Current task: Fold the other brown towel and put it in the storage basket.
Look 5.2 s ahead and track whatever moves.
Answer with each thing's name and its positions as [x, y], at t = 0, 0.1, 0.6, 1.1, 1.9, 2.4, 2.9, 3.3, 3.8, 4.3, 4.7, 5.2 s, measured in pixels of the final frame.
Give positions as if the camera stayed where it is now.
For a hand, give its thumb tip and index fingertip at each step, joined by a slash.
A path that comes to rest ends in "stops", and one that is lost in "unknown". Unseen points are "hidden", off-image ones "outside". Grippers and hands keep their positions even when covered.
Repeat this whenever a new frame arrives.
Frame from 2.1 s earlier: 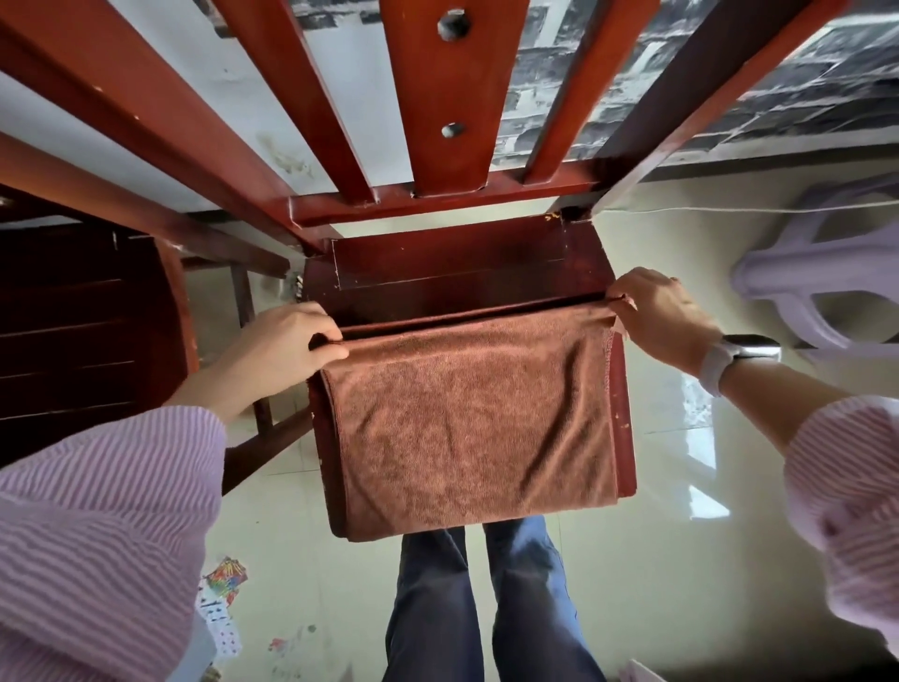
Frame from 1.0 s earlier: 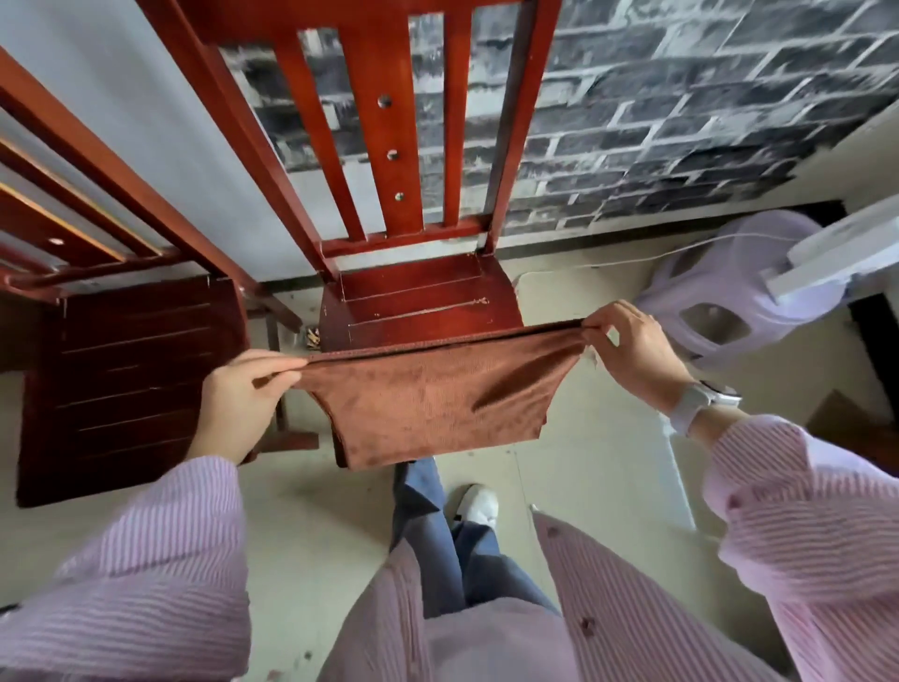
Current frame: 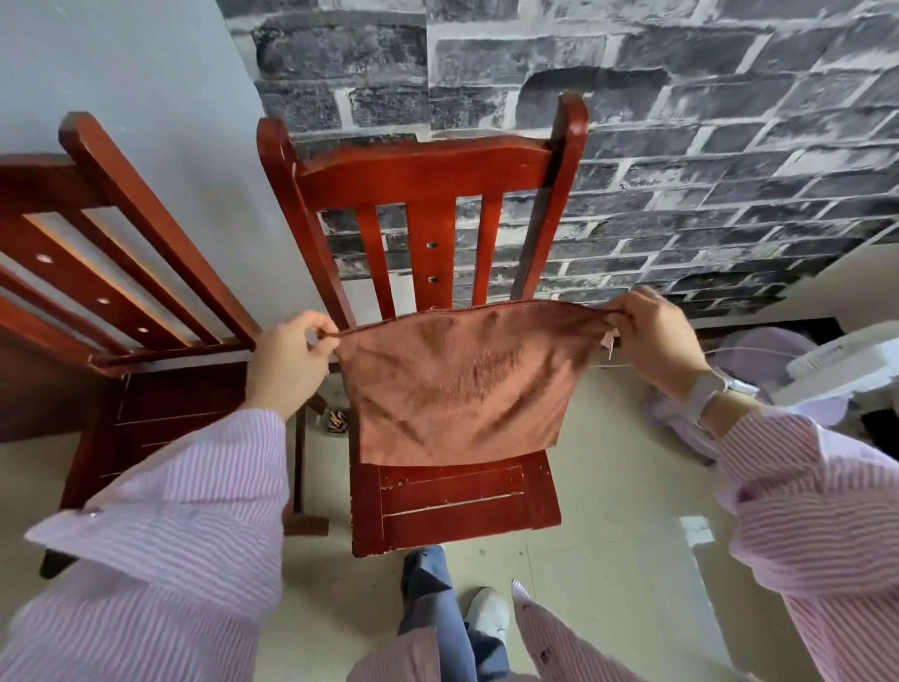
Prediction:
brown towel: [464, 382] [464, 369] [444, 316] [438, 309] [457, 484] [452, 461] [451, 452] stops
left hand: [327, 336]/[331, 332] [319, 328]/[324, 325] [313, 283]/[322, 277] [302, 292]/[314, 286] [361, 590]/[367, 584] [358, 464]/[364, 455] [361, 416]/[367, 410] [362, 411]/[366, 410] [366, 419]/[354, 418] [367, 441]/[354, 429] [422, 431]/[419, 408] [409, 469]/[399, 441]
right hand: [617, 308]/[606, 305] [613, 300]/[604, 298] [592, 261]/[581, 262] [589, 273]/[576, 271] [573, 564]/[569, 562] [547, 446]/[543, 443] [529, 398]/[526, 396] [525, 398]/[524, 396] [522, 405]/[527, 396] [497, 447]/[498, 421] [471, 431]/[466, 406] [500, 449]/[498, 422]

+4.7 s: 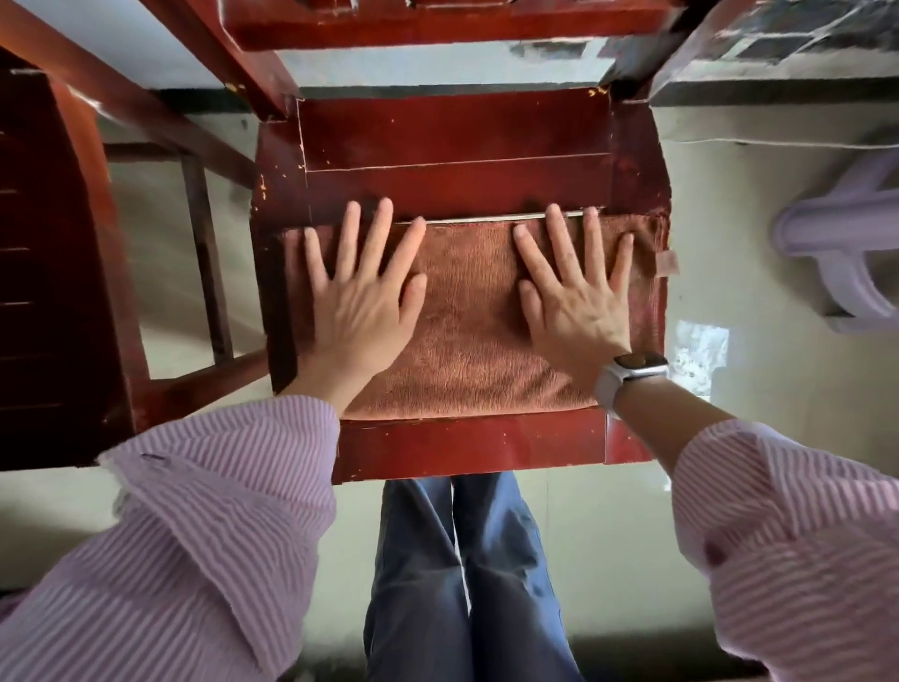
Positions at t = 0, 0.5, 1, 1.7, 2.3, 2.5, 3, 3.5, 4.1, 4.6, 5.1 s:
brown towel: [473, 318] [473, 318] [471, 319] [478, 320] [405, 324] [410, 324] [389, 331] [375, 340] [366, 328] [387, 327] [383, 325]
left hand: [419, 274]/[413, 220] [390, 346]/[371, 286] [463, 365]/[462, 303] [455, 336]/[458, 310] [393, 375]/[360, 354] [403, 379]/[371, 366] [362, 399]/[359, 389] [299, 399]/[312, 396] [328, 368]/[303, 313] [352, 278]/[333, 221] [361, 269]/[360, 210]
right hand: [524, 282]/[520, 224] [576, 324]/[582, 265] [657, 316]/[657, 311] [625, 315]/[606, 315] [429, 233]/[412, 196] [384, 231]/[392, 204] [345, 241]/[365, 245] [287, 239]/[287, 235] [401, 310]/[363, 258] [396, 321]/[385, 261] [447, 378]/[464, 352]

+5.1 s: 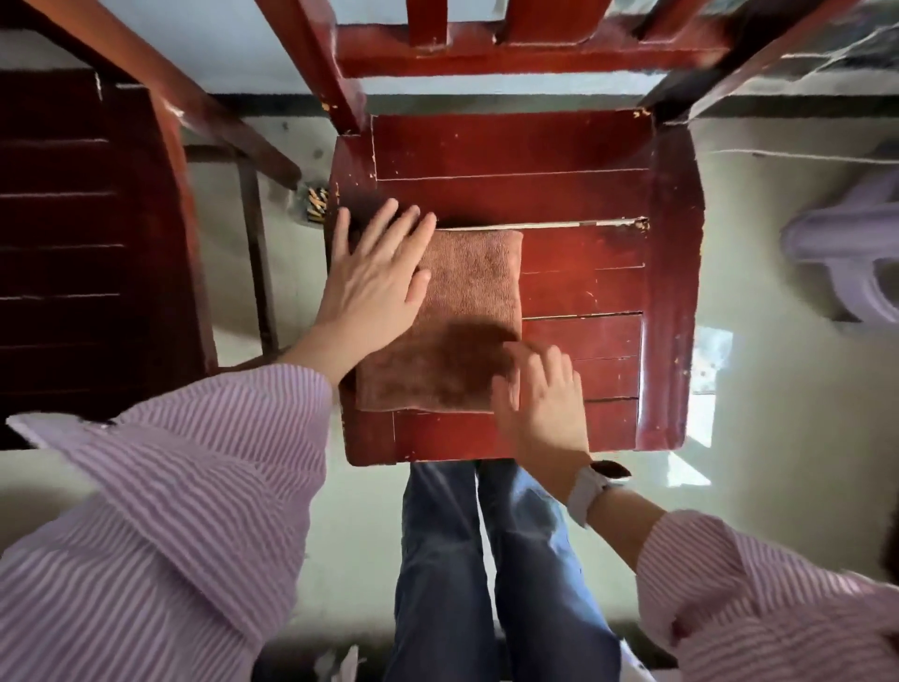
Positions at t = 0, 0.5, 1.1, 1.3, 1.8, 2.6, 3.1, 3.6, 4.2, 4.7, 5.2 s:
brown towel: [440, 321] [505, 307] [504, 303] [507, 305] [508, 310] [834, 456] outside outside outside outside outside
left hand: [424, 269]/[424, 215] [416, 286]/[399, 259] [487, 276]/[484, 215] [463, 259]/[446, 206] [447, 257]/[423, 245] [828, 344]/[802, 261] outside outside outside outside outside
right hand: [501, 369]/[513, 347] [628, 261]/[629, 244] [541, 295]/[569, 247] [587, 305]/[605, 264] [576, 309]/[583, 326] outside outside outside outside outside outside

